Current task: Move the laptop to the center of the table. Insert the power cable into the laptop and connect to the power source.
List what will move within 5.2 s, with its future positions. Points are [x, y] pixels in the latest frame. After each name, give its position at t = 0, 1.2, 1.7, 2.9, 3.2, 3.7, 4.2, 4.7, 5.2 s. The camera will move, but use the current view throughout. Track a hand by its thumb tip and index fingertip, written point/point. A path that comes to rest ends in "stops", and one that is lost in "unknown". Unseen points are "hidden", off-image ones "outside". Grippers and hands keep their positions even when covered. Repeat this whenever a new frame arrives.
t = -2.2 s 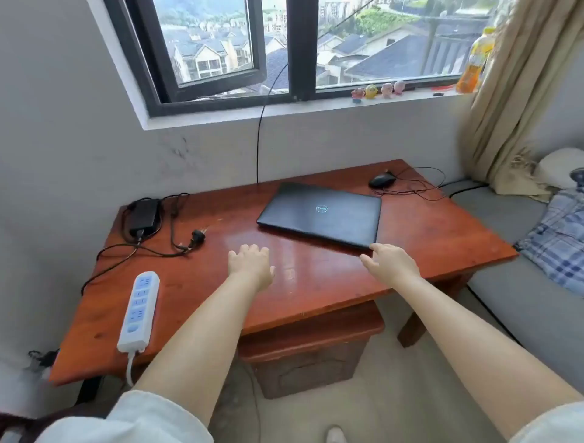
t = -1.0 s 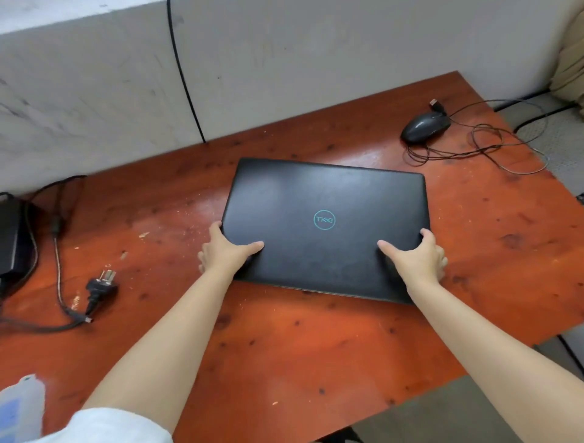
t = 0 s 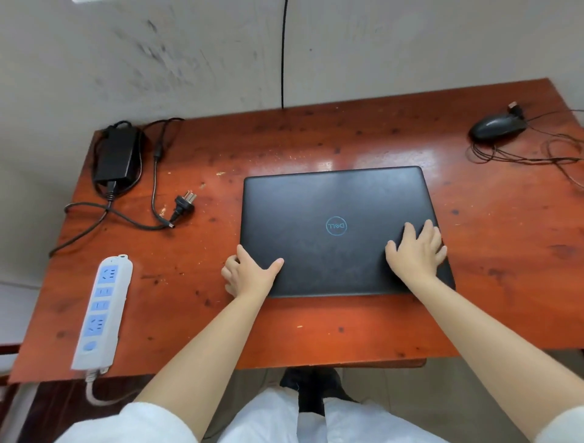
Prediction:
black charging cable with barrel connector: [164, 222] [165, 218] [211, 176] [236, 192] [237, 191] [238, 192] [238, 192] [232, 192] [232, 192]
black power cord with mains plug: [183, 206] [183, 206] [183, 206] hidden hidden hidden hidden hidden [145, 219]
left hand: [278, 257]/[236, 245] [142, 222]/[147, 214] [202, 180]/[204, 177] [232, 189]/[231, 192] [232, 189]/[230, 192] [234, 191]/[230, 196] [236, 191]/[232, 195] [203, 206]/[187, 174] [143, 227]/[138, 213]
right hand: [391, 243]/[408, 226] [248, 205]/[250, 191] [259, 201]/[274, 190] [259, 201]/[274, 192] [257, 199]/[273, 196] [262, 206]/[274, 196] [260, 200]/[275, 195] [261, 203]/[274, 192] [220, 228]/[226, 211]

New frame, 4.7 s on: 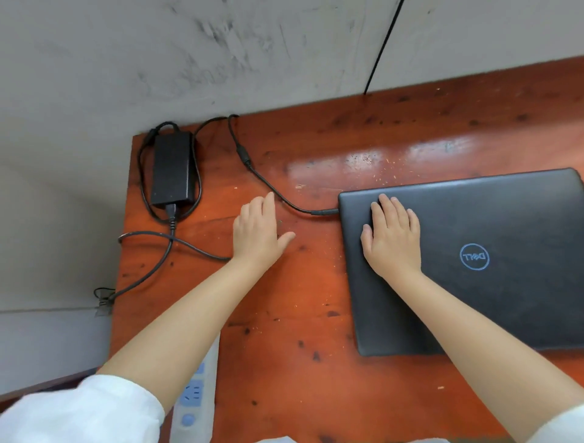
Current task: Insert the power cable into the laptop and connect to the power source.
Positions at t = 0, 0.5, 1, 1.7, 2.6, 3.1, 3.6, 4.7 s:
black power cord with mains plug: hidden [234, 262] [151, 354] [178, 326] [185, 327] [196, 329] [198, 331] [192, 328]
left hand: [291, 232]/[267, 193] [231, 271]/[220, 252] [140, 362]/[146, 335] [170, 321]/[172, 312] [178, 326]/[178, 314] [187, 328]/[188, 321] [187, 327]/[183, 330] outside
right hand: [368, 228]/[376, 210] [322, 264]/[324, 240] [257, 339]/[264, 309] [259, 341]/[266, 314] [257, 340]/[264, 310] [260, 341]/[266, 313] [258, 339]/[265, 309] outside

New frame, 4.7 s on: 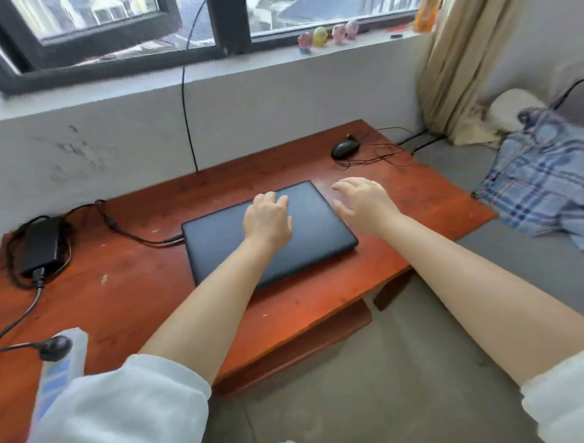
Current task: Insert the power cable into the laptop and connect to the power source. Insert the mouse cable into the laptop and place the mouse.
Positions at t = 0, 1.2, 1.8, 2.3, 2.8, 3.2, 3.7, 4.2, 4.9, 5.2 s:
mouse cable with USB plug: [351, 138] [355, 132] [365, 137] [337, 185] [329, 187] [326, 189] stops
left hand: [289, 215]/[281, 200] [352, 190]/[329, 175] [352, 187]/[332, 181] [317, 230]/[296, 230] [317, 231]/[296, 230] [317, 231]/[295, 231] [317, 231]/[296, 230] [317, 230]/[296, 230] [317, 232]/[297, 232] [319, 235]/[298, 234]
right hand: [334, 198]/[333, 183] [364, 143]/[362, 140] [363, 146]/[367, 148] [340, 191]/[340, 194] [331, 190]/[334, 194] [328, 189]/[324, 191] [333, 195]/[335, 189] [329, 192]/[329, 190] [326, 191]/[319, 190] [329, 189]/[334, 191]

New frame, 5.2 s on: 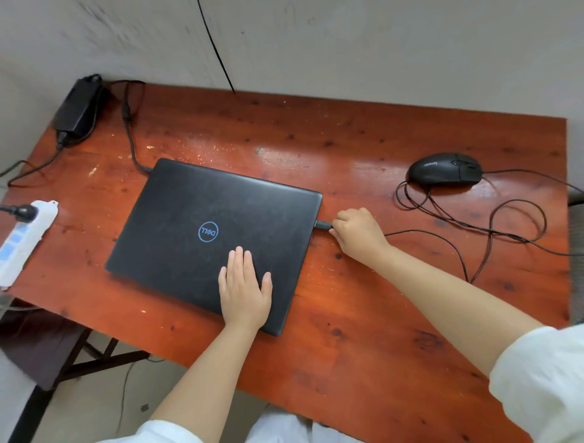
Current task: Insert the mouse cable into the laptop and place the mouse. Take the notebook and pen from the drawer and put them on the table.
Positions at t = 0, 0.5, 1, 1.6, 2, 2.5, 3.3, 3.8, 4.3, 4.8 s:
black wired mouse: [444, 171] [440, 171] [427, 191] [349, 330] [337, 323] [337, 330] stops
left hand: [262, 278]/[243, 258] [297, 251]/[279, 229] [298, 251]/[280, 228] [234, 288]/[243, 278] [165, 350]/[173, 334] [109, 413]/[114, 378] [169, 331]/[150, 308] [172, 328]/[148, 308] [169, 325]/[155, 306] [160, 334]/[147, 315]
right hand: [336, 228]/[344, 235] [456, 187]/[448, 149] [437, 216]/[428, 171] [357, 321]/[324, 313] [328, 375]/[318, 331] outside/[208, 418] [243, 362]/[272, 367] [259, 372]/[282, 369] [264, 376]/[280, 362] [266, 391]/[279, 374]

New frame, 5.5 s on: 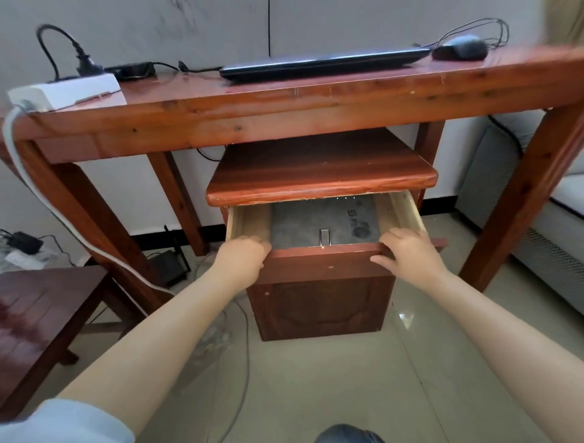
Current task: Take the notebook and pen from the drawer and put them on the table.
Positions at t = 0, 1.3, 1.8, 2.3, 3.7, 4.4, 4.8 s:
wooden cabinet drawer: [330, 261] [331, 273] [331, 273] [331, 273] [327, 236] [318, 217] [318, 217]
gray notebook with clasp: [324, 224] [325, 235] [329, 225] [333, 207] [301, 158] [286, 140] [115, 25]
silver and black pen: hidden [352, 235] [387, 216] [423, 178] [324, 273] [334, 237] [275, 68]
left hand: [259, 257]/[261, 247] [299, 256]/[282, 247] [294, 239]/[278, 220] [297, 215]/[278, 216] [269, 169]/[260, 153] [231, 164]/[225, 146] [79, 1]/[69, 15]
right hand: [369, 255]/[380, 244] [364, 244]/[363, 249] [375, 223]/[378, 227] [401, 196]/[408, 205] [328, 271]/[325, 243] [331, 238]/[336, 249] [275, 87]/[266, 91]

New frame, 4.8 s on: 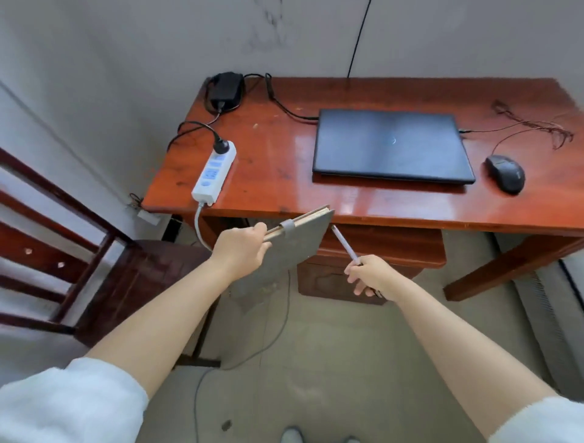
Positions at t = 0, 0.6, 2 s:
gray notebook with clasp: [283, 247] [269, 107] [264, 157]
silver and black pen: [353, 256] [345, 137] [296, 156]
left hand: [269, 237]/[259, 229] [249, 135]/[246, 124] [270, 158]/[267, 143]
right hand: [351, 271]/[346, 274] [344, 145]/[342, 150] [304, 149]/[306, 156]

